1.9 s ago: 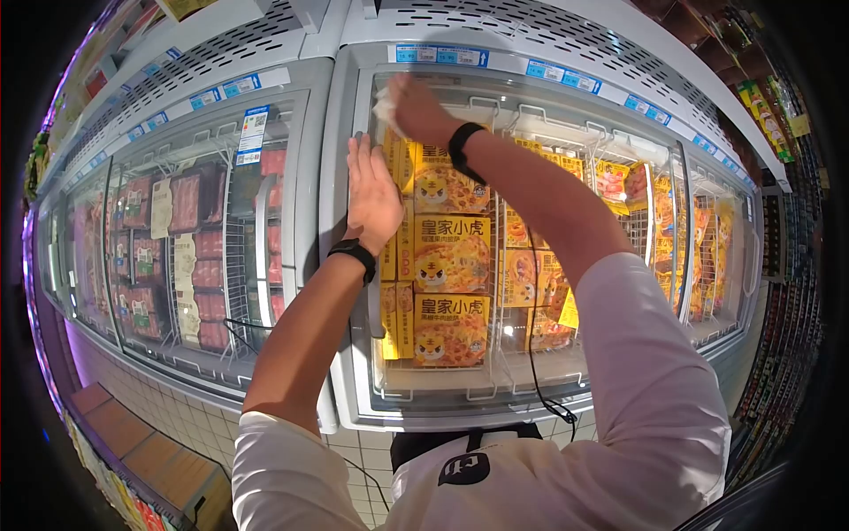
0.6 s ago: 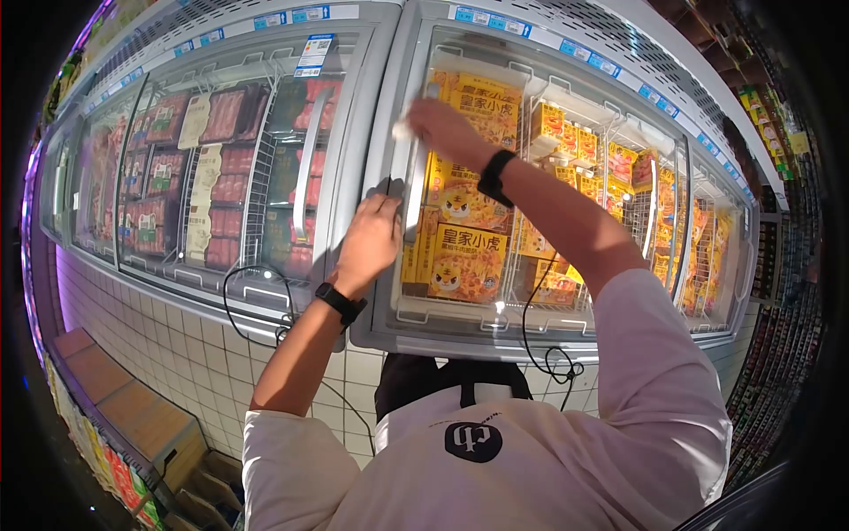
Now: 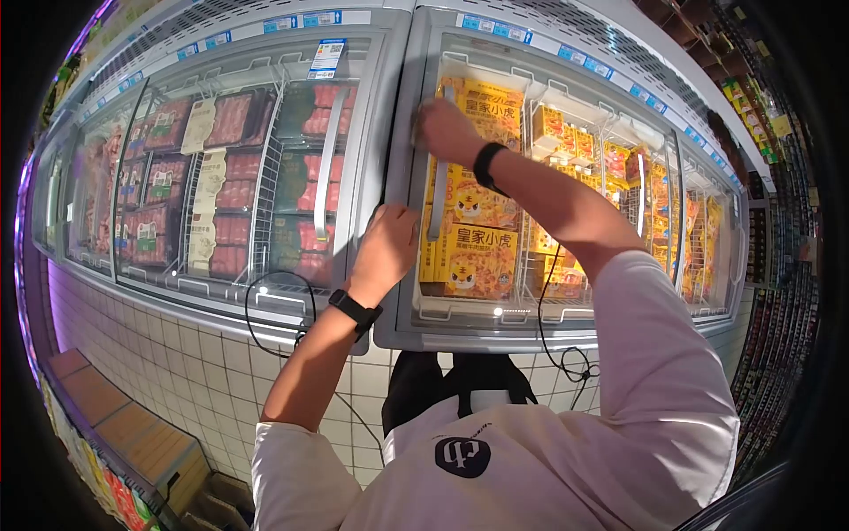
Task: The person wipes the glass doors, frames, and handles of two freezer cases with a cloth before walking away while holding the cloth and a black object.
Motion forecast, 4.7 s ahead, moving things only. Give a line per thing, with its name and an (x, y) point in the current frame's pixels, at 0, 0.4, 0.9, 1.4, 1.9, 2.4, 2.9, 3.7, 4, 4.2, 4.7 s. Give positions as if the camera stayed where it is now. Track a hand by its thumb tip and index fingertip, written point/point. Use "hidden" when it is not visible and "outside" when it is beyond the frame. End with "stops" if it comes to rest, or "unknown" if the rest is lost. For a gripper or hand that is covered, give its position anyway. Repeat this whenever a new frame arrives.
white cleaning cloth: (417, 129) (422, 98) (417, 139) (417, 160) (446, 119) (432, 161) (437, 128) (440, 173) (435, 194) (460, 137) (451, 227)
left hand: (411, 227)/(417, 217) (424, 214)/(426, 203) (437, 218)/(431, 198) (419, 221)/(422, 208) (441, 198)/(433, 185) (444, 204)/(433, 194) (446, 204)/(433, 188) (389, 171)/(399, 164) (386, 169)/(397, 162) (400, 181)/(409, 177) (429, 245)/(430, 228)
right hand: (430, 136)/(433, 134) (424, 109)/(427, 107) (424, 145)/(426, 139) (435, 164)/(428, 159) (449, 129)/(454, 117) (426, 154)/(429, 156) (436, 114)/(443, 130) (429, 178)/(453, 163) (423, 203)/(444, 188) (454, 145)/(468, 138) (458, 250)/(451, 224)

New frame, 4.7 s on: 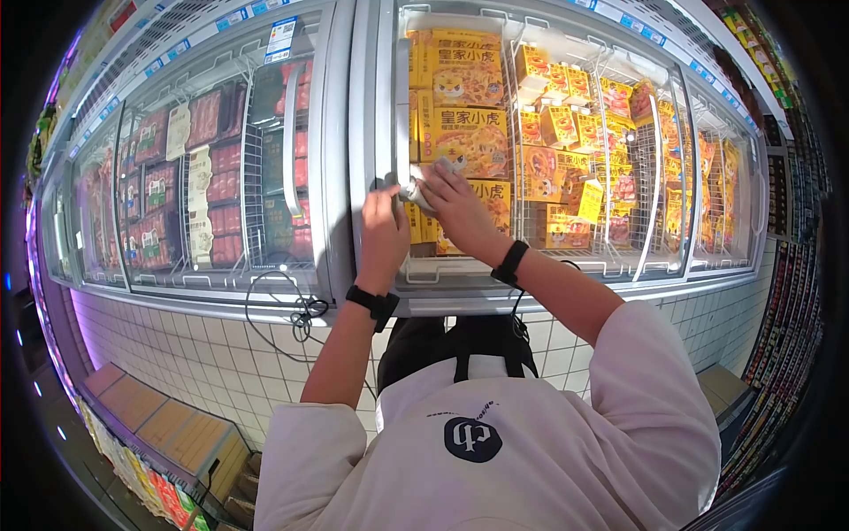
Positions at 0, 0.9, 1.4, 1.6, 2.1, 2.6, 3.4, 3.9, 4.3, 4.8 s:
white cleaning cloth: (422, 186) (413, 233) (455, 250) (471, 257) (440, 268) (431, 284) (528, 303) (438, 301) (614, 298) (486, 316)
left hand: (398, 207)/(397, 190) (400, 259)/(405, 245) (452, 256)/(454, 231) (468, 290)/(468, 263) (434, 312)/(438, 283) (435, 321)/(434, 301) (439, 330)/(445, 318) (412, 300)/(407, 290) (432, 316)/(419, 305) (406, 334)/(405, 323)
right hand: (433, 208)/(421, 183) (421, 273)/(401, 260) (429, 298)/(418, 279) (468, 305)/(459, 290) (451, 313)/(433, 298) (455, 314)/(437, 308) (545, 319)/(521, 314) (445, 329)/(427, 322) (614, 309)/(608, 300) (499, 320)/(487, 309)

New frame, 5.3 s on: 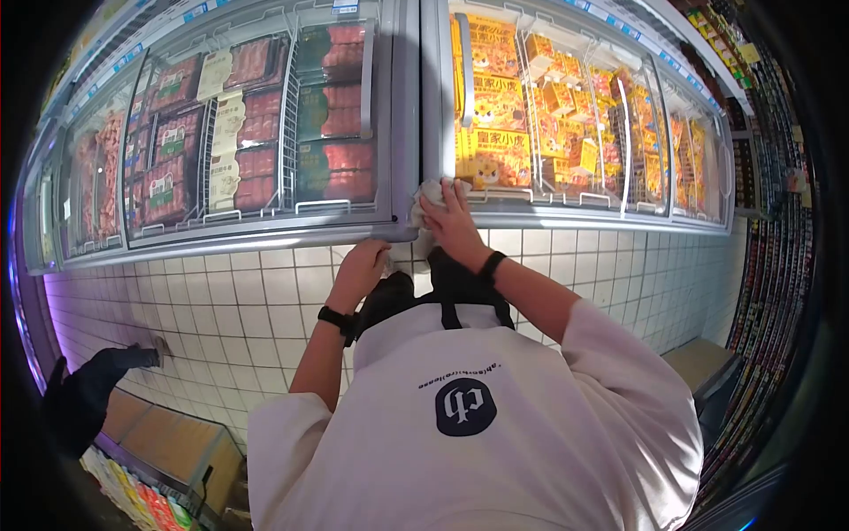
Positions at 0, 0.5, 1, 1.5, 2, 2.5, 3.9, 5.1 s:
white cleaning cloth: (427, 208) (428, 184) (427, 191) (428, 155) (426, 163) (429, 141) (427, 194) (428, 164)
left hand: (384, 252)/(386, 247) (373, 256)/(375, 252) (403, 233)/(405, 229) (408, 239)/(411, 237) (415, 193)/(420, 172) (424, 161)/(427, 148) (423, 211)/(424, 208) (419, 210)/(427, 185)
right hand: (428, 219)/(422, 198) (429, 200)/(421, 173) (425, 214)/(415, 188) (428, 178)/(417, 154) (426, 195)/(436, 157) (421, 169)/(442, 137) (426, 214)/(442, 179) (424, 189)/(448, 160)

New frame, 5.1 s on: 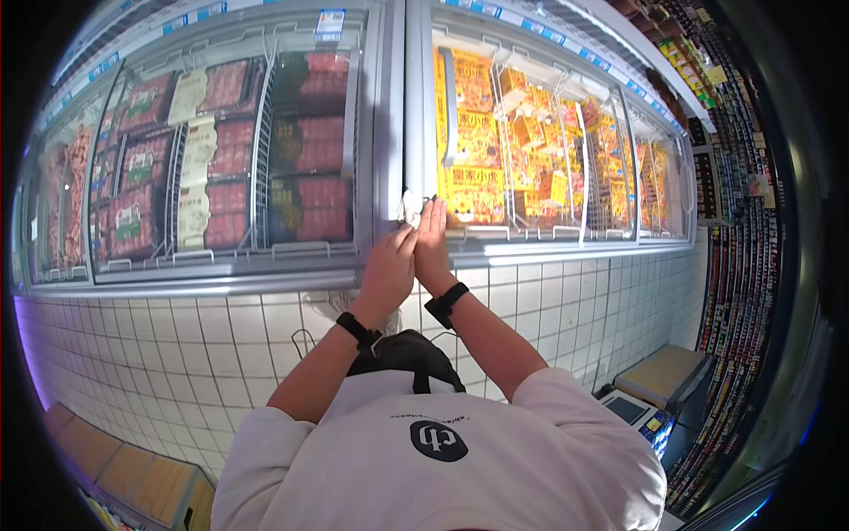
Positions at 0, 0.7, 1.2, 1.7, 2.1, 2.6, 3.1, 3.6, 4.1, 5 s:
white cleaning cloth: (413, 207) (408, 73) (415, 95) (462, 164) (422, 159) (430, 178) (462, 160) (455, 177) (457, 212) (445, 213)
left hand: (406, 255)/(414, 230) (414, 100)/(422, 58) (405, 131)/(422, 97) (469, 198)/(456, 167) (425, 181)/(418, 147) (392, 165)/(383, 132) (450, 231)/(468, 169) (428, 202)/(414, 168) (441, 220)/(436, 214) (435, 194)/(436, 194)
right hand: (407, 231)/(431, 201) (406, 102)/(413, 63) (412, 119)/(415, 100) (489, 165)/(463, 155) (452, 173)/(459, 162) (478, 166)/(462, 164) (471, 173)/(455, 165) (492, 176)/(471, 166) (484, 185)/(478, 169) (479, 195)/(469, 171)

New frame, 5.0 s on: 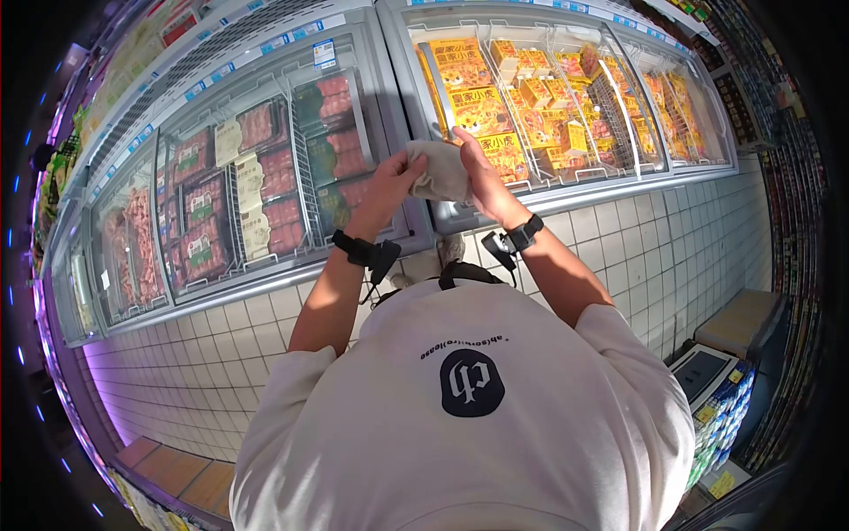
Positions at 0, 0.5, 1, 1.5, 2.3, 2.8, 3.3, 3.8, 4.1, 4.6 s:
white cleaning cloth: (438, 170) (434, 179) (348, 208) (243, 93) (396, 70) (380, 23) (383, 25) (384, 45) (387, 81) (376, 60)
left hand: (422, 155)/(429, 157) (422, 173)/(423, 168) (333, 208)/(330, 201) (223, 91)/(223, 81) (409, 96)/(396, 90) (422, 108)/(410, 89) (421, 108)/(411, 89) (422, 108)/(410, 88) (419, 126)/(413, 119) (333, 225)/(330, 221)
right hand: (459, 148)/(451, 132) (437, 167)/(438, 169) (614, 320)/(611, 321) unknown

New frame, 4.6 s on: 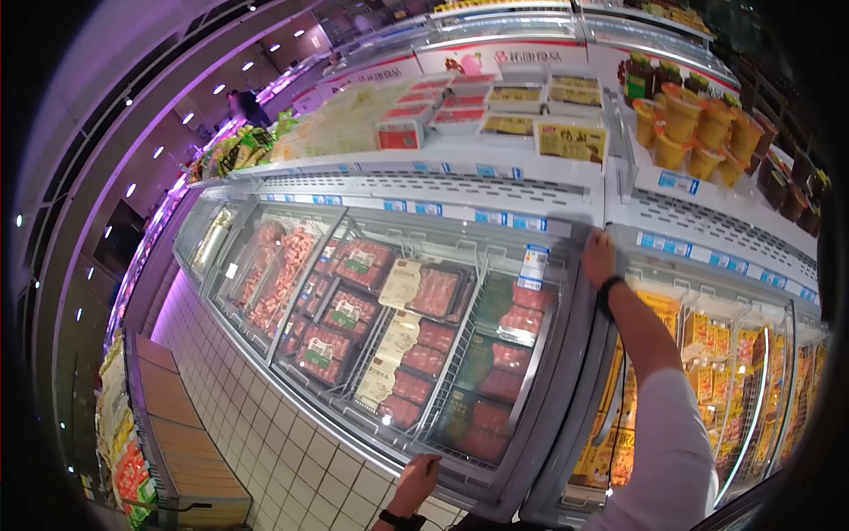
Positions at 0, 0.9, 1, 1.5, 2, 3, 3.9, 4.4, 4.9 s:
white cleaning cloth: (579, 324) (580, 263) (579, 251) (566, 350) (576, 277) (529, 438) (515, 499) (538, 474) (491, 498)
left hand: (438, 462)/(439, 455) (567, 402)/(565, 371) (569, 403)/(565, 371) (568, 401)/(566, 371) (569, 400)/(564, 371) (533, 456)/(531, 439) (514, 512)/(520, 488) (535, 482)/(539, 458) (472, 503)/(504, 492)
right hand: (582, 251)/(594, 228) (579, 256)/(583, 243) (581, 244)/(584, 235) (563, 339)/(565, 330) (574, 284)/(576, 273) (520, 471)/(533, 445) (580, 501)/(593, 487) (557, 498)/(565, 484) (537, 506)/(542, 493)

